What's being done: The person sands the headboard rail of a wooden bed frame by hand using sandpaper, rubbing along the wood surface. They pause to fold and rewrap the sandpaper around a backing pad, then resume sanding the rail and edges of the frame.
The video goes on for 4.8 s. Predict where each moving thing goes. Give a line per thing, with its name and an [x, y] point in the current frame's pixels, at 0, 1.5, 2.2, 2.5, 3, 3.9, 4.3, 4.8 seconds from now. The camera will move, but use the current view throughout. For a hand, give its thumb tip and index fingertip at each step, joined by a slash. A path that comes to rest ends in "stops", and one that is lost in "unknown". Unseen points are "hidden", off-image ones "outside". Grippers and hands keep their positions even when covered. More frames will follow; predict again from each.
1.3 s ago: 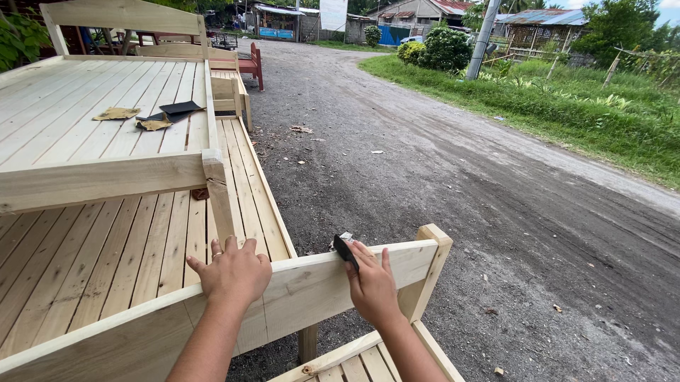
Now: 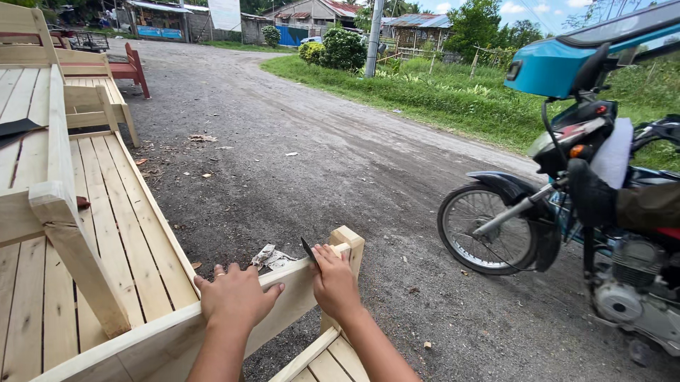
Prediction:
folded black and tan sandpaper: [314, 256] [330, 243] [327, 244] [314, 255] [333, 239] [318, 245] [258, 261] [55, 362]
left hand: [283, 289]/[251, 276] [282, 303]/[254, 277] [280, 302]/[253, 280] [278, 302]/[251, 279] [278, 302]/[250, 282] [275, 275]/[256, 249] [104, 306]/[83, 306] outside
right hand: [321, 260]/[320, 243] [329, 251]/[332, 239] [326, 249]/[330, 238] [320, 258]/[319, 245] [323, 255]/[320, 242] [320, 255]/[320, 245] [259, 272]/[262, 256] outside/[52, 348]

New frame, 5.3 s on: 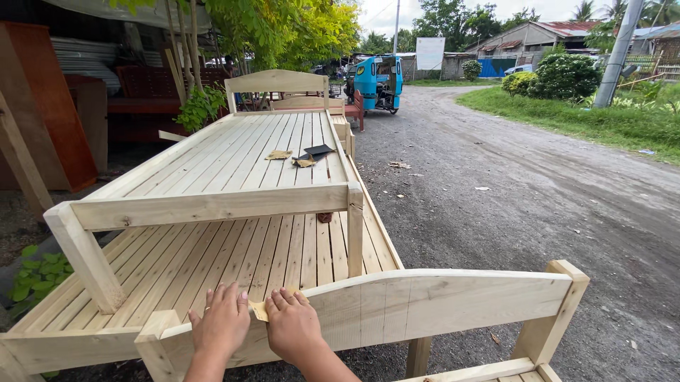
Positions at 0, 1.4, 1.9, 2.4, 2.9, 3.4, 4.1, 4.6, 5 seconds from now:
folded black and tan sandpaper: [266, 308] [368, 282] [365, 271] [371, 281] [367, 280] [363, 270] [366, 270] [368, 275] [399, 265]
left hand: [243, 294]/[232, 282] [352, 298]/[334, 283] [355, 297]/[339, 285] stops
right hand: [273, 319]/[272, 296] [363, 294]/[363, 270] [368, 286]/[370, 273] [370, 289]/[371, 273] [369, 290]/[368, 270] [371, 289]/[370, 275] [372, 286]/[371, 271] [373, 285]/[372, 267] [398, 277]/[396, 262]

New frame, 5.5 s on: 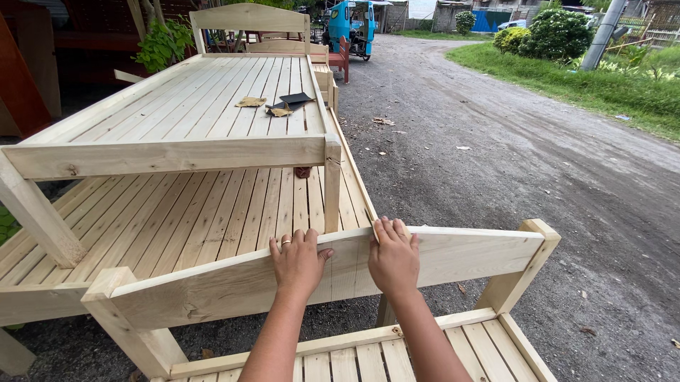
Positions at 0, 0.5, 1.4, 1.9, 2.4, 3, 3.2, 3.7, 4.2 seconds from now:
folded black and tan sandpaper: [378, 231] [360, 231] [364, 230] [283, 250] [332, 244] [301, 247] [305, 244] [327, 242] [347, 237]
left hand: [332, 253]/[312, 240] [331, 253]/[315, 238] [328, 258]/[313, 235] [278, 273]/[271, 248] [274, 287]/[269, 248] [270, 282]/[271, 246] stops
right hand: [375, 233]/[379, 216] [359, 238]/[360, 223] [366, 242]/[364, 219] [289, 264]/[286, 238] [330, 255]/[328, 229] [303, 256]/[301, 233] [307, 253]/[304, 235] [326, 252]/[327, 228] [345, 246]/[348, 223]

